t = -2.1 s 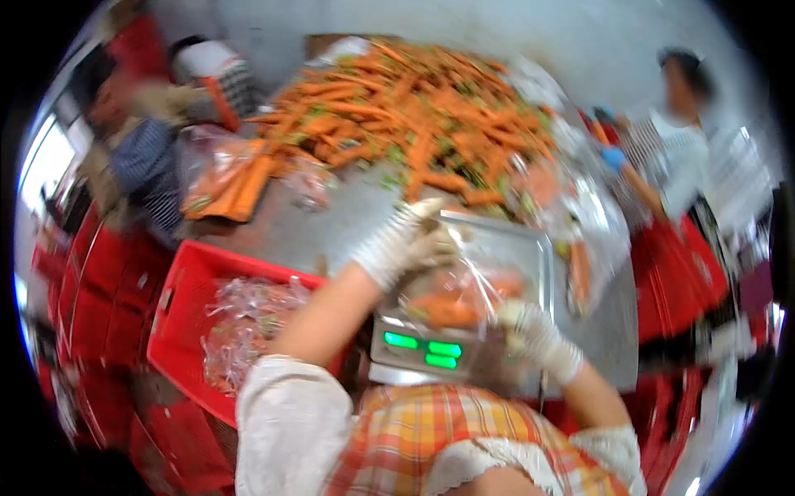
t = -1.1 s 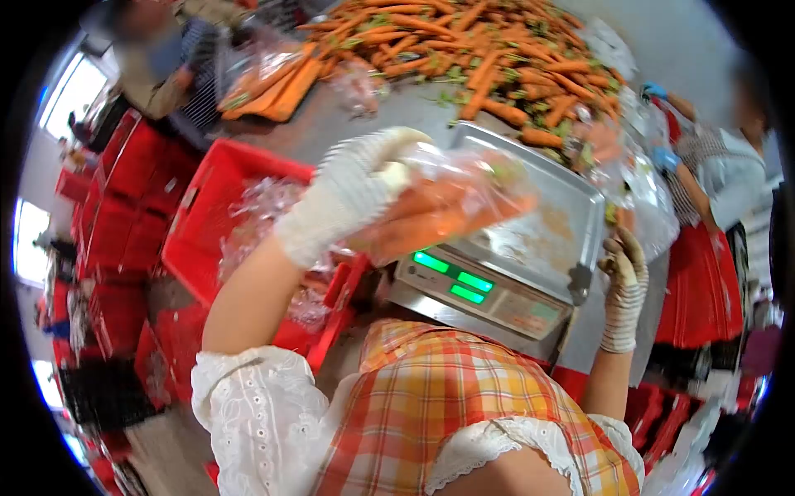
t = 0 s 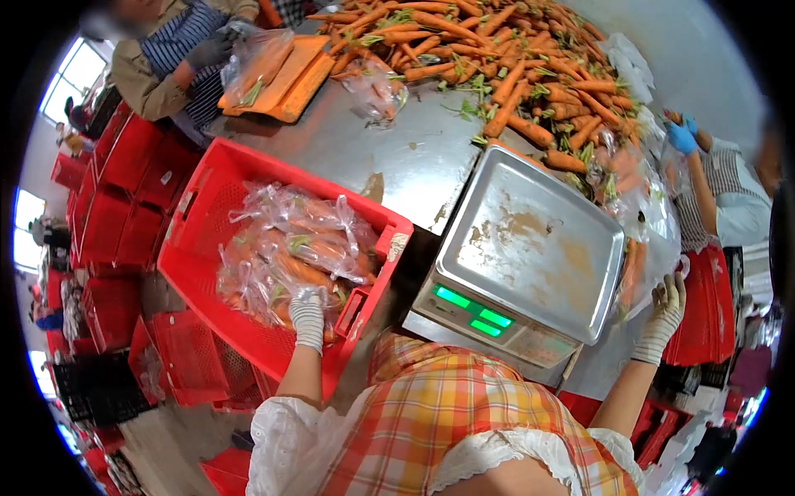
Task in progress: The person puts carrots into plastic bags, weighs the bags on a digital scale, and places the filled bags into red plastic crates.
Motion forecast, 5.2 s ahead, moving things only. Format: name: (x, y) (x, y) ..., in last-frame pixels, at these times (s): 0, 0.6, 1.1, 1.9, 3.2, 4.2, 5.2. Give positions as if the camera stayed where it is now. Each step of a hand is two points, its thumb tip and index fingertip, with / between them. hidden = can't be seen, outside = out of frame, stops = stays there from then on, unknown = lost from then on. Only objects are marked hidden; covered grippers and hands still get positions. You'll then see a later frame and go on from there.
clear bag of long carrots: (636, 273) (636, 273) (643, 276) (574, 266) (534, 275) (533, 291) (526, 325)
left hand: (319, 294)/(320, 290) (333, 280)/(330, 273) (340, 242)/(335, 232) (540, 237)/(518, 178) (522, 208)/(517, 194) (514, 264)/(512, 237) (545, 234)/(558, 220)
right hand: (672, 283)/(676, 273) (680, 264)/(688, 260) (654, 255)/(678, 274) (629, 263)/(631, 249) (543, 251)/(533, 237) (510, 271)/(502, 242) (536, 280)/(542, 217)

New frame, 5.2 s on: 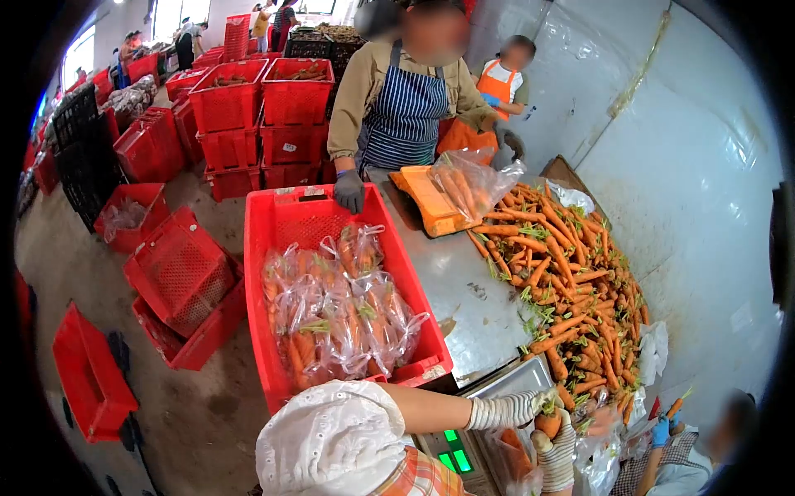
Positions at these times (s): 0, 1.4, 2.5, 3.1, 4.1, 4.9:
clear bag of long carrots: (519, 453) (564, 431) (551, 455) (591, 456) (597, 417) (540, 443)
left hand: (558, 408)/(564, 408) (578, 384)/(573, 396) (541, 472)/(578, 433) (583, 404)/(619, 354) (635, 356)/(655, 350) (539, 390)/(553, 392)
right hand: (537, 432)/(557, 402) (524, 427)/(534, 403) (533, 480)/(537, 480) (621, 494)/(639, 465) (673, 472)/(681, 458) (615, 493)/(621, 485)

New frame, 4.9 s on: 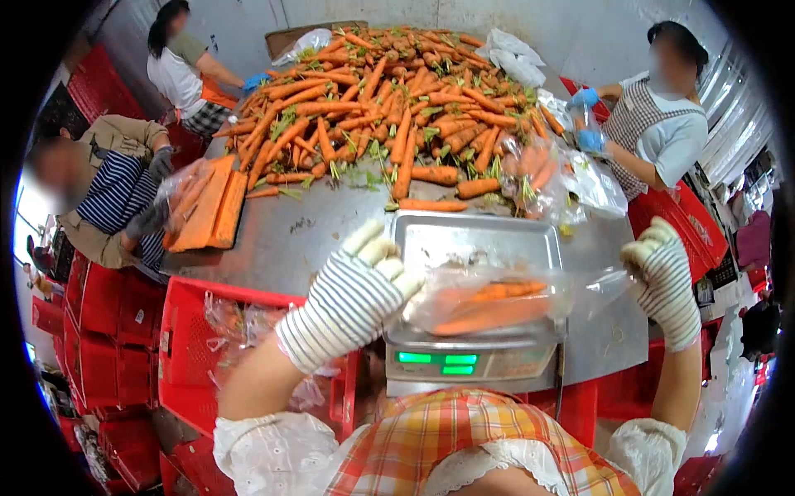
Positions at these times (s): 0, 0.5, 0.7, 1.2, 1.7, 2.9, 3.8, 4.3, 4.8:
clear bag of long carrots: (487, 301) (488, 306) (488, 306) (488, 306) (488, 306) (488, 306) (517, 306) (589, 379) (551, 325)
long carrot with green stem: (325, 139) (325, 139) (324, 137) (337, 151) (457, 137) (658, 239) (539, 319) (590, 380) hidden
left hand: (401, 294)/(416, 280) (350, 175)/(336, 162) (335, 155)/(310, 146) (327, 180)/(338, 175) (405, 173)/(406, 125) (468, 248)/(429, 140) (480, 314)/(448, 217) (542, 403)/(615, 330) (506, 258)/(507, 208)
right hand: (635, 267)/(632, 258) (623, 235)/(625, 208) (613, 235)/(613, 210) (586, 218)/(583, 197) (498, 124)/(483, 143) (695, 241)/(665, 212) (595, 298)/(609, 297) (607, 382)/(602, 335) (632, 228)/(638, 218)

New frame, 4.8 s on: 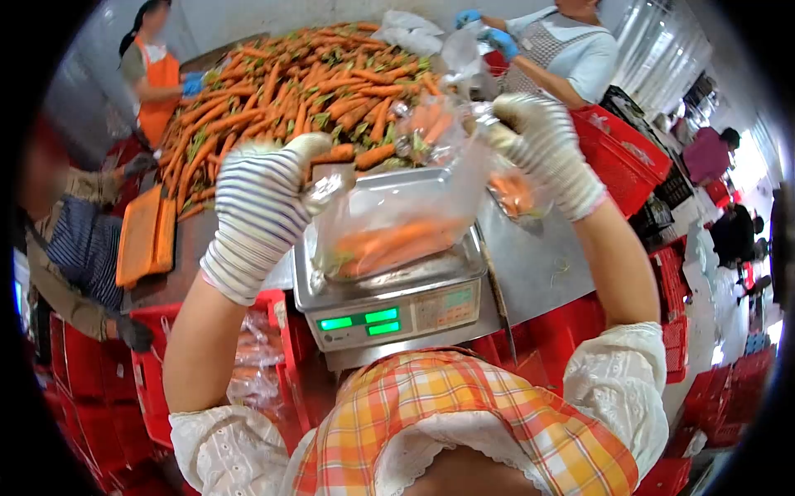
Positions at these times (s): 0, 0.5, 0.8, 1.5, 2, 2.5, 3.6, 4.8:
clear bag of long carrots: (395, 236) (394, 244) (392, 238) (389, 241) (395, 239) (408, 231) (338, 270) (254, 417)
left hand: (332, 185)/(321, 142) (374, 214)/(370, 177) (367, 202)/(370, 167) (360, 217)/(372, 203) (367, 214)/(381, 199) (384, 209)/(392, 193) (393, 228)/(390, 228) (276, 398)/(272, 406)
right hand: (481, 128)/(492, 118) (398, 213)/(394, 209) (412, 213)/(397, 193) (428, 280)/(404, 259) (422, 264)/(410, 251) (399, 299)/(391, 293) (445, 260)/(435, 232) (333, 308)/(313, 289)

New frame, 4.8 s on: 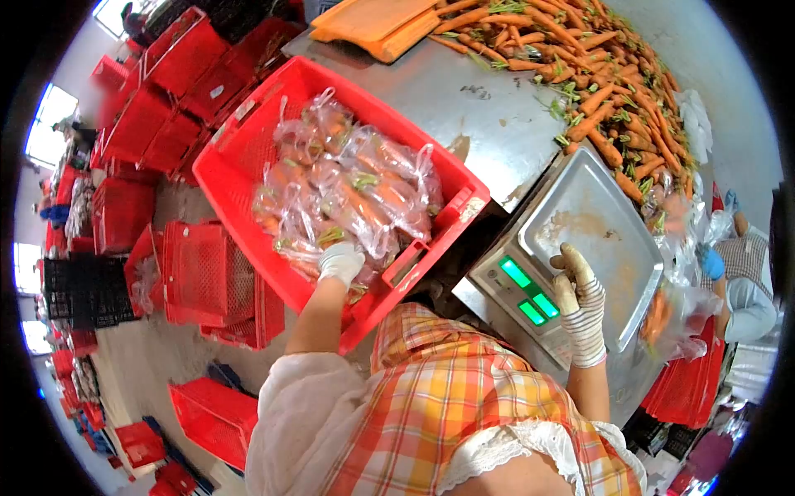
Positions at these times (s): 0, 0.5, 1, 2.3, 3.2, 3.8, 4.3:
clear bag of long carrots: (325, 250) (355, 220) (424, 225) (424, 225) hidden hidden hidden
clear bag of stubby carrots: (662, 316) (662, 316) (663, 322) (679, 303) (648, 283) (636, 279) (634, 275)
left hand: (363, 255)/(348, 255) (402, 229)/(407, 196) (485, 188)/(480, 171) (656, 226)/(658, 90) (651, 354)/(692, 281) (608, 331)/(671, 225) (662, 325)/(683, 217)
right hand: (560, 280)/(563, 250) (588, 289)/(600, 259) (694, 333)/(695, 354) (753, 318)/(762, 290) (632, 300)/(623, 280) (602, 328)/(628, 283) (606, 328)/(617, 296)

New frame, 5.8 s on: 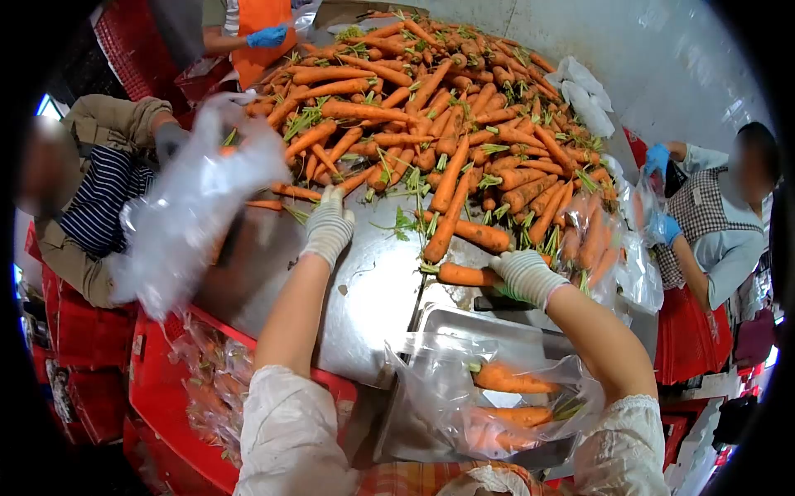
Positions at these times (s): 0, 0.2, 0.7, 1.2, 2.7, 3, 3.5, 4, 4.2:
clear bag of stubby carrots: (509, 403) (509, 403) (509, 403) (509, 403) (509, 403) (506, 401) (510, 426) (500, 409) (501, 443)
thick tapered carrot: (353, 182) (352, 186) (401, 252) (516, 306) outside (539, 473) hidden hidden hidden
left hand: (349, 210)/(339, 192) (348, 209)/(332, 202) (389, 286)/(392, 272) (461, 338)/(471, 283) outside (428, 450)/(467, 449) outside/(638, 420) (565, 464)/(582, 404) outside/(632, 425)
right hand: (499, 281)/(500, 271) (510, 298)/(512, 284) (509, 268)/(503, 221) (535, 310)/(534, 272) outside (621, 427)/(615, 424) (585, 481)/(614, 458) (591, 433)/(590, 417) (601, 473)/(599, 464)

